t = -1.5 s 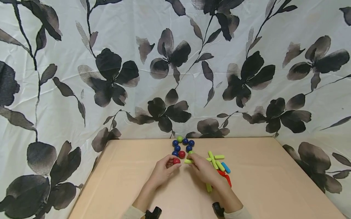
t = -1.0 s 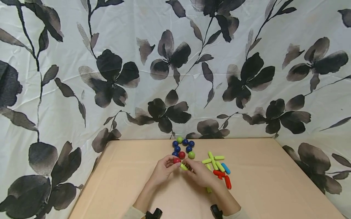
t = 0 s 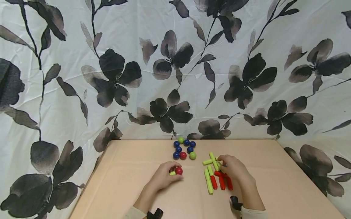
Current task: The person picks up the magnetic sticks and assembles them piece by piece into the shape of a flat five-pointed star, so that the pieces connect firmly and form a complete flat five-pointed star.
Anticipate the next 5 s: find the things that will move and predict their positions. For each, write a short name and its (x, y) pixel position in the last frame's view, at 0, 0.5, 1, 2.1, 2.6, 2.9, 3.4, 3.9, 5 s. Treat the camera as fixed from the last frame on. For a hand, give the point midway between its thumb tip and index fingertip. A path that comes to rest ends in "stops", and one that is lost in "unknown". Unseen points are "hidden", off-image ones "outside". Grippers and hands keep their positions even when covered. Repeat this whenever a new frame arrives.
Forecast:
red magnetic ball: (179, 171) (179, 170) (179, 171) (178, 172) (178, 176) (177, 178) (176, 175) (175, 175) (172, 176)
lime green magnetic stick: (173, 173) (173, 173) (173, 172) (172, 174) (172, 189) (169, 192) (168, 191) (171, 190) (165, 192)
lime green magnetic stick: hidden hidden (209, 161) (187, 175) (188, 177) (186, 178) (185, 175) (184, 173) (182, 175)
green magnetic ball: (192, 156) (192, 156) (192, 156) (192, 156) (192, 156) (192, 156) (192, 156) (193, 156) (191, 173)
left hand: (181, 173) (181, 172) (181, 173) (181, 174) (183, 178) (184, 180) (183, 179) (182, 177) (181, 180)
right hand: (218, 166) (218, 167) (208, 164) (189, 178) (190, 179) (188, 179) (194, 171) (192, 158) (188, 175)

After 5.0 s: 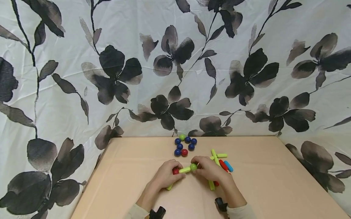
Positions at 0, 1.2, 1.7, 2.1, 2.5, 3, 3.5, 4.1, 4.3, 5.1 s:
red magnetic ball: (175, 172) (174, 171) (174, 172) (174, 172) (174, 172) (174, 171) (173, 171) (173, 184) (170, 191) (166, 191)
lime green magnetic stick: (169, 187) (166, 189) (166, 190) (166, 189) (166, 189) (166, 189) (166, 189) (172, 195) (173, 204) (171, 203)
lime green magnetic stick: (185, 170) (181, 171) (181, 172) (180, 171) (181, 171) (178, 169) (179, 170) (177, 180) (176, 183) (169, 184)
green magnetic ball: (194, 167) (189, 169) (189, 169) (189, 169) (189, 169) (187, 166) (187, 168) (185, 168) (181, 171) (172, 169)
lime green magnetic stick: (212, 185) (212, 185) (215, 184) (208, 180) (197, 180) (189, 179) (202, 170) (193, 171) (189, 173) (181, 169)
right hand: (191, 169) (205, 172) (201, 174) (201, 169) (203, 165) (189, 182) (203, 174) (193, 174) (189, 175) (185, 154)

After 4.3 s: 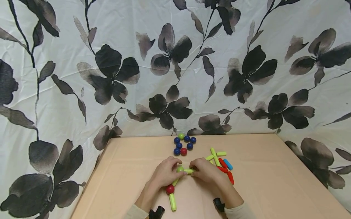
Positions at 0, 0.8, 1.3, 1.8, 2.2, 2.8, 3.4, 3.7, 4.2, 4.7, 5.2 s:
lime green magnetic stick: (175, 182) (168, 183) stops
green magnetic ball: (180, 170) (172, 168) stops
lime green magnetic stick: (189, 172) (180, 168) (180, 168) (181, 168) (181, 168) (179, 169) stops
red magnetic ball: (184, 151) (184, 151) (187, 155) (192, 161) (190, 165) (188, 168) stops
lime green magnetic stick: hidden hidden hidden hidden hidden hidden (208, 170) (209, 170) (202, 171) (199, 169) (192, 169)
right hand: (189, 174) (185, 153) (185, 157) (188, 164) (187, 167) (189, 168) (204, 162) (205, 168) (200, 174) (198, 173) (190, 172)

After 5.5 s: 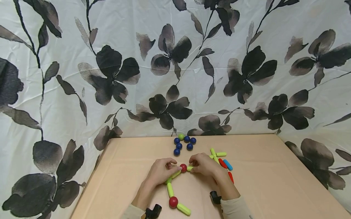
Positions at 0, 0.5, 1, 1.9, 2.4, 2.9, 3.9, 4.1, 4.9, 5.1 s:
red magnetic ball: (173, 202) (175, 204) (175, 204) (175, 204) (175, 204) (178, 206) (178, 205) (178, 205) (179, 208) (181, 211)
lime green magnetic stick: (184, 209) (187, 207) (187, 205) (187, 205) (187, 204) (189, 205) (189, 205) (189, 205) (191, 205) (192, 208)
lime green magnetic stick: (170, 190) (168, 194) (167, 195) (167, 195) (166, 196) (169, 198) (168, 197) (168, 198) (169, 202) (170, 205)
green magnetic ball: (168, 181) (162, 187) (160, 188) (160, 188) (159, 189) (160, 190) (160, 190) (160, 190) (159, 196) (160, 199)
red magnetic ball: (183, 168) (176, 169) (173, 168) (172, 168) (171, 168) (170, 169) (170, 168) (170, 168) hidden hidden
lime green magnetic stick: (190, 168) (185, 170) (182, 167) (182, 168) (179, 168) (179, 168) (179, 168) (179, 167) (178, 168) (176, 169)
dark blue magnetic ball: (190, 147) (190, 147) (189, 147) (191, 165) (189, 167) (187, 165) (187, 165) (187, 165) (184, 166) (181, 166)
lime green magnetic stick: hidden hidden hidden hidden hidden (208, 159) (200, 159) (194, 166) (189, 171) (187, 172)
right hand: (189, 170) (185, 165) (187, 151) (187, 168) (190, 166) (209, 155) (197, 163) (191, 170) (189, 174) (186, 176)

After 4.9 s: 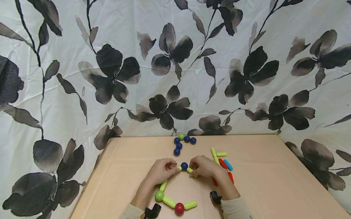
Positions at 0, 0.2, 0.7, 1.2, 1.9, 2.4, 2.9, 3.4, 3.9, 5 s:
red magnetic ball: (179, 209) (181, 212) (180, 211) (180, 211) (180, 211) (180, 211) (180, 211) (180, 211) (180, 211) (186, 197)
lime green magnetic stick: (191, 206) (192, 208) (191, 207) (191, 207) (191, 207) (191, 207) (191, 207) (191, 207) (191, 207) (192, 186)
lime green magnetic stick: (169, 203) (170, 206) (169, 205) (169, 205) (169, 205) (169, 205) (169, 205) (169, 205) (169, 205) (175, 198)
green magnetic ball: (182, 137) (182, 137) (182, 137) (181, 136) (179, 139) (196, 160) (195, 169) (194, 181) hidden (195, 178)
right hand: (189, 175) (187, 176) (187, 152) (180, 137) (178, 137) (194, 162) (189, 179) (187, 178) (190, 185) (191, 184)

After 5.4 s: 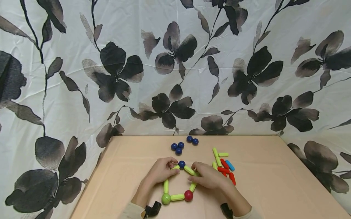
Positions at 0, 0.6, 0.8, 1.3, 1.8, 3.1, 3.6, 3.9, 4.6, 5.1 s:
lime green magnetic stick: (218, 161) (218, 161) (218, 161) (218, 161) (218, 161) (217, 161) (217, 162) (216, 161) (211, 152) (198, 166)
right hand: (189, 177) (189, 177) (189, 177) (188, 178) (190, 171) (215, 163) (215, 165) (215, 165) (209, 154) (195, 166)

